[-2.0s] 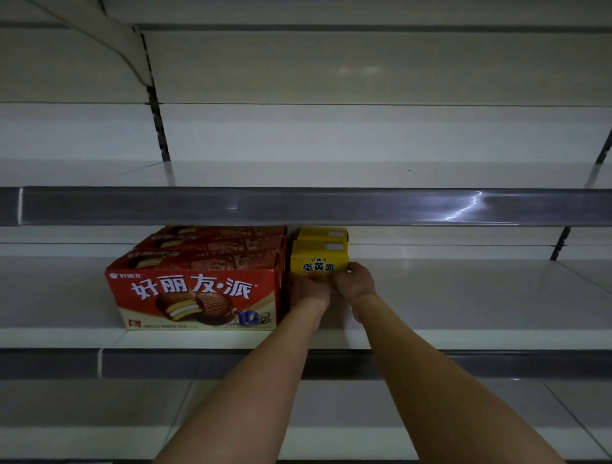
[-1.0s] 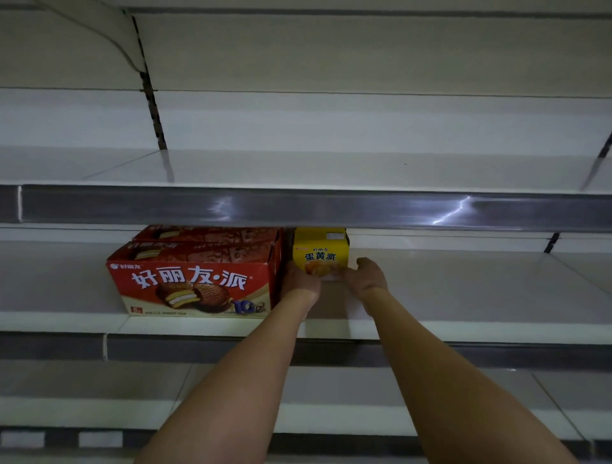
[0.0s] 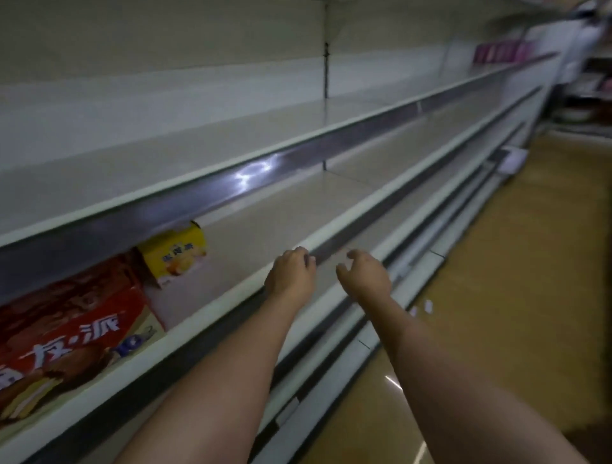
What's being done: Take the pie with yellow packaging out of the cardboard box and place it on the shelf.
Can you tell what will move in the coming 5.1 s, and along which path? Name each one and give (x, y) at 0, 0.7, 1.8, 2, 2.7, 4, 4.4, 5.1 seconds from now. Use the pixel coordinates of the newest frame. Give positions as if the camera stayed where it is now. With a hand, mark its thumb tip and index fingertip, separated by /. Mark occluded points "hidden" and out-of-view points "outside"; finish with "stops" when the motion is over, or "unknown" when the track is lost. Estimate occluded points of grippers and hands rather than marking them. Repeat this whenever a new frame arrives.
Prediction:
yellow egg-yolk pie box: hidden hidden outside outside outside (329, 328) (285, 270) (290, 209)
small red choco pie box: hidden outside outside outside outside (246, 366) (235, 299) (282, 225)
left hand: (308, 252)/(306, 253) outside outside outside outside (261, 345)/(226, 328) (253, 288)/(223, 284) (282, 235)/(257, 243)
right hand: (340, 260)/(349, 253) outside outside outside outside (360, 322)/(333, 330) (309, 251)/(290, 262) (310, 200)/(301, 212)

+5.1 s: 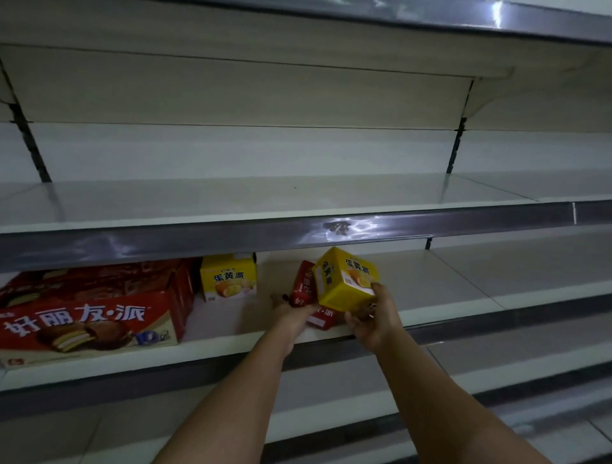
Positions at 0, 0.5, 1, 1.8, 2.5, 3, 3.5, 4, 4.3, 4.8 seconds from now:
yellow egg-yolk pie box: (345, 280) (324, 272) (238, 298) (229, 291) (234, 292) stops
small red choco pie box: (314, 295) (319, 304) (319, 304) (319, 304) (329, 291) (360, 273) (368, 265) (360, 250) (359, 251) (355, 267)
left hand: (321, 304)/(299, 300) (281, 272)/(286, 285) (208, 300)/(207, 309) (217, 314)/(210, 305) (316, 279)/(299, 296) (337, 268)/(329, 259) (349, 268)/(346, 272) (354, 267)/(345, 257) (354, 271)/(353, 264) (365, 274)/(359, 276)
right hand: (368, 280)/(355, 288) (341, 271)/(346, 273) (251, 304)/(255, 298) (243, 304)/(250, 292) (349, 273)/(362, 264) (367, 272)/(377, 271) (383, 269)/(389, 265) (377, 261)/(376, 259) (375, 261)/(373, 258) (397, 271)/(404, 263)

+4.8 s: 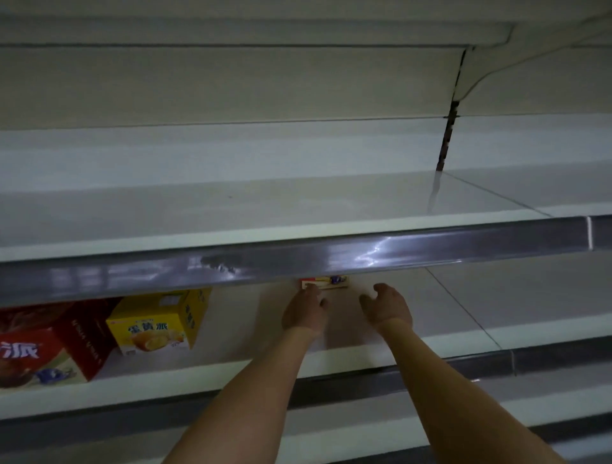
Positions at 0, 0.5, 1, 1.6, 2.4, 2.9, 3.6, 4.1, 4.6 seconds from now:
left hand: (324, 297)/(320, 298) (414, 338)/(415, 329) outside unknown
right hand: (364, 294)/(376, 282) (433, 352)/(455, 339) outside unknown

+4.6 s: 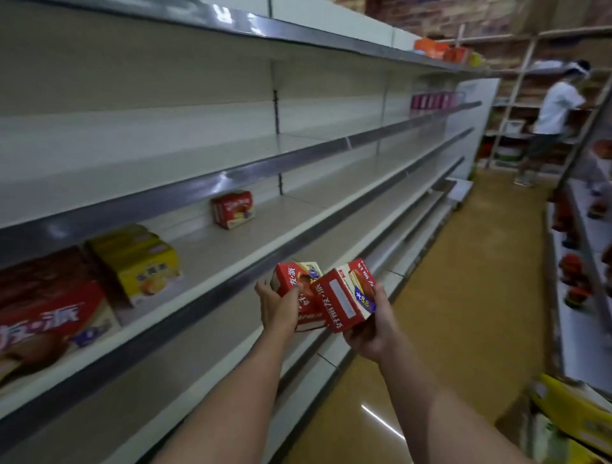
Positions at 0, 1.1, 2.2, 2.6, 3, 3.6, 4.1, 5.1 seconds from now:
small red choco pie box: (299, 295) (265, 215) (281, 204) (277, 195) (291, 184) stops
small red choco pie box: (346, 295) (308, 219) (314, 213) (314, 213) (318, 209) (301, 202) (279, 213) (256, 218)
left hand: (304, 284)/(270, 276) (248, 230)/(225, 218) (252, 231)/(243, 229) (253, 223)/(245, 219) (289, 216)/(284, 212) (302, 209)/(268, 206) (271, 209)/(260, 205) (252, 227)/(239, 225)
right hand: (371, 280)/(339, 298) (317, 205)/(328, 223) (270, 218)/(270, 217) (263, 212)/(262, 211) (283, 192)/(285, 187) (301, 189)/(294, 197) (290, 203)/(283, 212) (267, 214)/(268, 213)

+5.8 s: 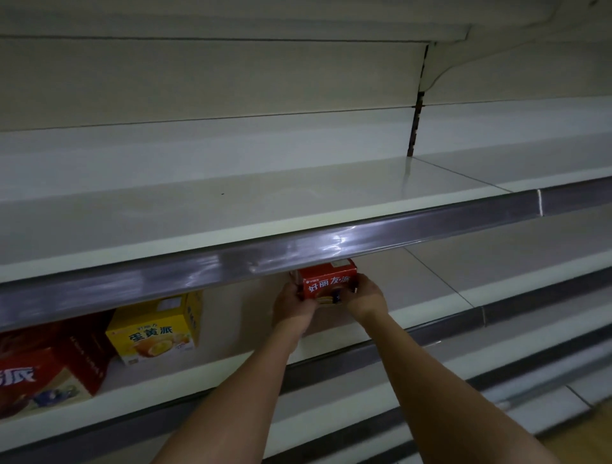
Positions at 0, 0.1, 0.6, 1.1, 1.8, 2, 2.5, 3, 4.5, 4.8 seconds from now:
yellow Q-brand cake box: hidden hidden hidden hidden hidden hidden hidden hidden outside (104, 438)
yellow egg-yolk pie box: hidden hidden hidden hidden hidden hidden hidden hidden outside (204, 430)
left hand: (316, 300)/(308, 289) (318, 301)/(310, 289) (382, 317)/(384, 317) outside unknown
right hand: (341, 290)/(346, 281) (337, 292)/(345, 279) (425, 321)/(440, 311) outside unknown

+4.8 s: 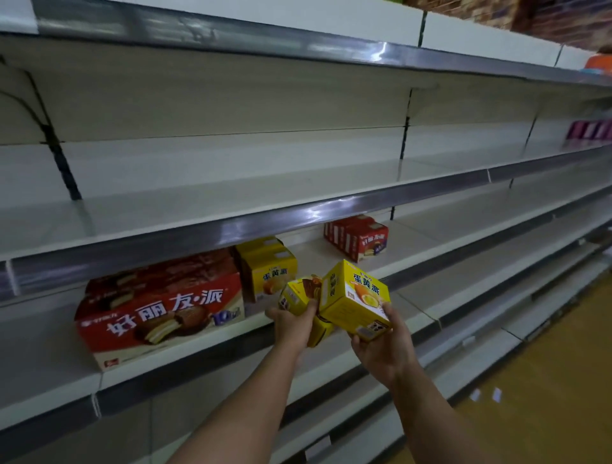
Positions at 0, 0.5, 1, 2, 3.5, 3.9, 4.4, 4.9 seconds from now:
yellow Q-brand cake box: (304, 308) (340, 269) (362, 270) (362, 270) (395, 237) (438, 227) (426, 227) (394, 217)
yellow egg-yolk pie box: (355, 299) (366, 255) (355, 253) (275, 290) (263, 295) stops
left hand: (316, 301)/(286, 305) (330, 263)/(318, 273) (321, 260)/(331, 267) (270, 303)/(265, 300) (379, 253)/(368, 228) (420, 239)/(402, 222) (415, 240)/(402, 240) (385, 231)/(368, 226)
right hand: (378, 302)/(357, 303) (389, 252)/(371, 254) (373, 244)/(371, 248) (299, 292)/(300, 279) (389, 247)/(389, 238) (426, 240)/(430, 233) (417, 236)/(417, 236) (401, 228)/(396, 228)

